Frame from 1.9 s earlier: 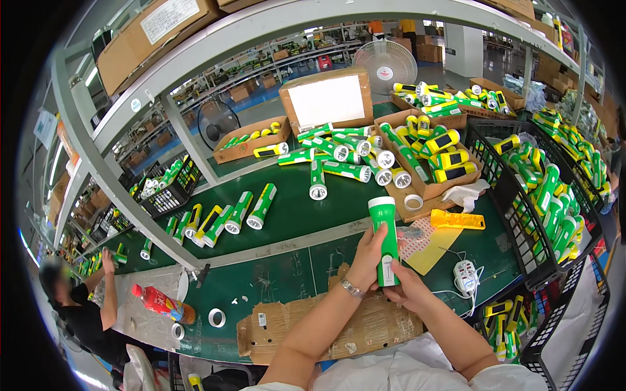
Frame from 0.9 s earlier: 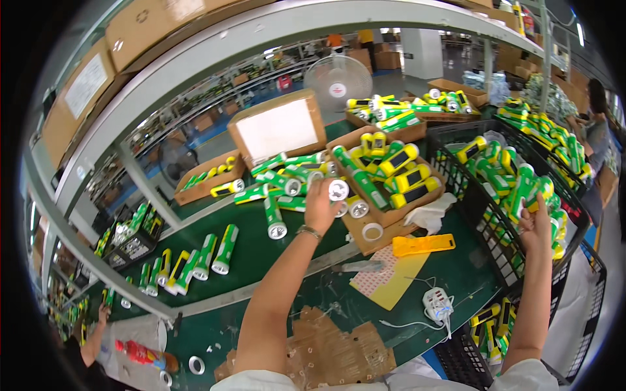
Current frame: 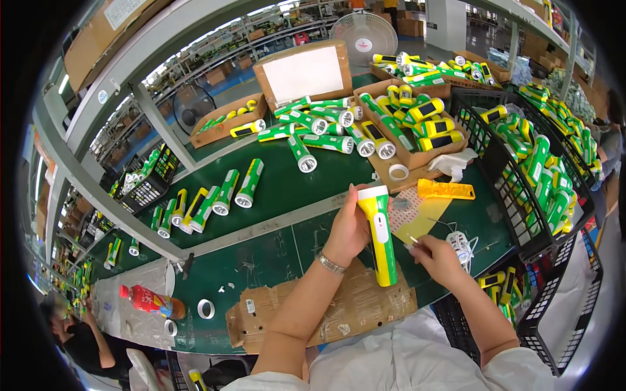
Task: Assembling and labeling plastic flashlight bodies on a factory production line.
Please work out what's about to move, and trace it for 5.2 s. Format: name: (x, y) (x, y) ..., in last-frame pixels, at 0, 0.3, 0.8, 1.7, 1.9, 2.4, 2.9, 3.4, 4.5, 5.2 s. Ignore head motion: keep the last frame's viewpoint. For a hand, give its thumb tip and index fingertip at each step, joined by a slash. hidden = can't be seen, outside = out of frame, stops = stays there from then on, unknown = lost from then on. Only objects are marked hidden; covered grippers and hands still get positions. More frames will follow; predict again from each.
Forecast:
green and yellow flashlight: (379, 236) (392, 244) (398, 233) (378, 226) (380, 234) (370, 221) (360, 219) (356, 223) (537, 165) (550, 163)
green and yellow flashlight: (301, 153) (301, 153) (301, 153) (301, 153) (301, 153) (301, 153) (301, 153) (301, 153) (300, 152) (333, 173)
white charging cable: (423, 247) (414, 234) (421, 227) (421, 261) stops
thin cotton swab: (419, 242) (409, 231) (410, 227) (412, 222) (406, 226) (392, 235) (383, 290) (377, 287) hidden hidden
left hand: (350, 186)/(372, 189) (369, 196)/(387, 199) (387, 207)/(384, 189) (377, 205)/(398, 209) (385, 211)/(404, 218) (373, 199)/(381, 205) (369, 199)/(374, 201) (363, 199)/(372, 206) (318, 158)/(298, 169) (347, 183)/(324, 160)
right hand: (413, 255)/(417, 249) (410, 240)/(416, 235) (417, 227)/(422, 226) (423, 236)/(421, 229) (409, 226)/(405, 211) (395, 248)/(396, 243) (388, 272)/(389, 267) (378, 271)/(381, 267) (544, 188)/(531, 189) (536, 159)/(529, 157)

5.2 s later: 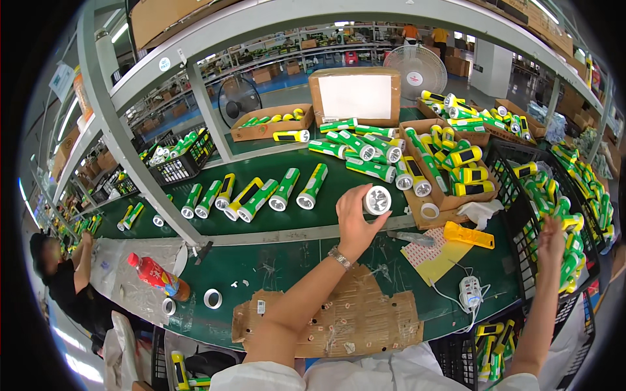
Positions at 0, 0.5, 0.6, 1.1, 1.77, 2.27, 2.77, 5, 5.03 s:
green and yellow flashlight: (377, 200) (404, 248) (399, 259) (408, 275) (417, 280) (415, 253) (407, 257) (399, 243) (399, 243)
white charging cable: (445, 296) (432, 286) (439, 283) (435, 273) (445, 275) (447, 269) (447, 308) stops
left hand: (385, 211)/(370, 185) (374, 207)/(386, 205) (376, 209)/(391, 211) (394, 221)/(412, 227) (414, 238)/(423, 243) (425, 256)/(408, 219) (403, 238)/(421, 248) (408, 232)/(404, 225) (412, 235)/(405, 222)
right hand: (556, 219)/(550, 216) (428, 286)/(434, 280) (430, 285)/(437, 281) (425, 272)/(426, 268) (430, 280)/(434, 280) (437, 267)/(439, 268) (438, 260)/(441, 247) (416, 261)/(406, 265) (425, 255)/(416, 257)

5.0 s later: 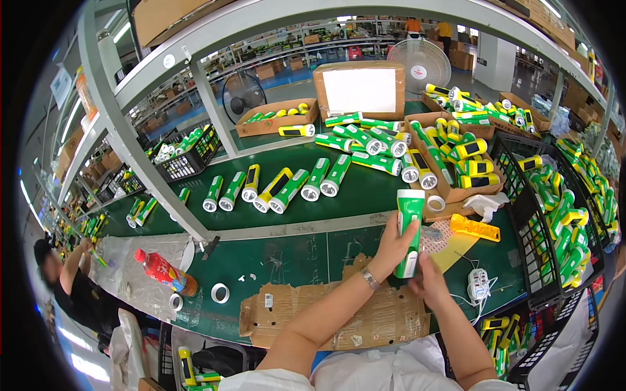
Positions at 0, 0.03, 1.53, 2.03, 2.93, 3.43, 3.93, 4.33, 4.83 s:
green and yellow flashlight: (408, 234) (407, 233) (367, 245) (381, 249) (501, 222) (581, 214) (574, 219) stops
green and yellow flashlight: (335, 175) (335, 175) (335, 175) (335, 175) (335, 175) (361, 172) (404, 207) (421, 254) (449, 258)
white charging cable: (458, 297) (458, 297) (458, 297) (458, 297) (458, 297) (458, 297) (458, 297) (452, 262) (460, 251)
thin cotton swab: hidden hidden (418, 239) (405, 271) hidden hidden hidden hidden (439, 251)
left hand: (415, 223)/(412, 217) (420, 226)/(412, 214) (373, 228)/(376, 238) (387, 231)/(390, 240) (374, 195)/(354, 177) (357, 191)/(342, 173) (403, 228)/(387, 197) (385, 207)/(405, 212) (420, 224)/(421, 225)
right hand: (424, 252)/(414, 257) (432, 246)/(424, 248) (408, 244)/(404, 242) (386, 278)/(382, 274) (502, 251)/(494, 245) (588, 215)/(574, 216) (466, 253)/(467, 243) (433, 269)/(434, 268) (436, 263)/(441, 261)

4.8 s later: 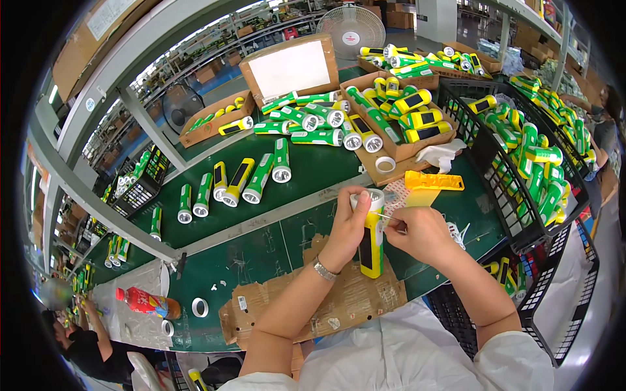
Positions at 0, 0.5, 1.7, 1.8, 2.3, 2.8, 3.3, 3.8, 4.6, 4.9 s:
green and yellow flashlight: (371, 235) (370, 218) (351, 240) (349, 226) (336, 213) (337, 217) (363, 201) (534, 152) (529, 142) (529, 142)
green and yellow flashlight: (282, 160) (282, 160) (282, 160) (282, 160) (282, 160) (282, 160) (282, 160) (291, 155) (342, 185) (342, 207)
white charging cable: (393, 220) (396, 209) hidden hidden (426, 251) (426, 251) (426, 251) (426, 251) (426, 251) (400, 233)
thin cotton swab: (391, 217) hidden hidden hidden (365, 285) (362, 281) hidden hidden hidden hidden
left hand: (361, 193)/(365, 193) (376, 213)/(358, 182) (356, 208)/(371, 220) (349, 201)/(364, 211) (347, 190)/(350, 191) (342, 194)/(351, 198) (359, 185)/(371, 183) (308, 177)/(305, 158) (351, 204)/(334, 172) (354, 219)/(339, 186)
right hand: (390, 230)/(396, 227) (387, 213)/(391, 215) (368, 229)/(370, 220) (371, 237)/(378, 233) (365, 264)/(367, 260) (360, 261)/(362, 258) (381, 217)/(364, 238) (537, 184)/(520, 185) (429, 223)/(426, 215) (394, 234)/(401, 230)

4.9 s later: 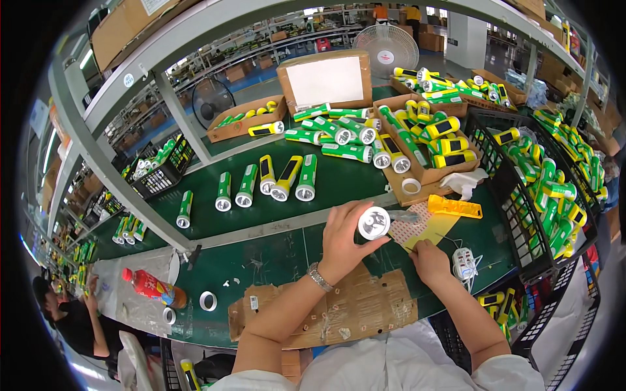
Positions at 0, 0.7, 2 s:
green and yellow flashlight: (374, 223) (402, 255) (388, 246)
white charging cable: (417, 254) (421, 245) (428, 271)
left hand: (378, 236)/(369, 202) (380, 206)/(396, 212) (385, 225)/(402, 233)
right hand: (411, 254)/(418, 251) (414, 252)/(419, 248) (409, 232)/(406, 218)

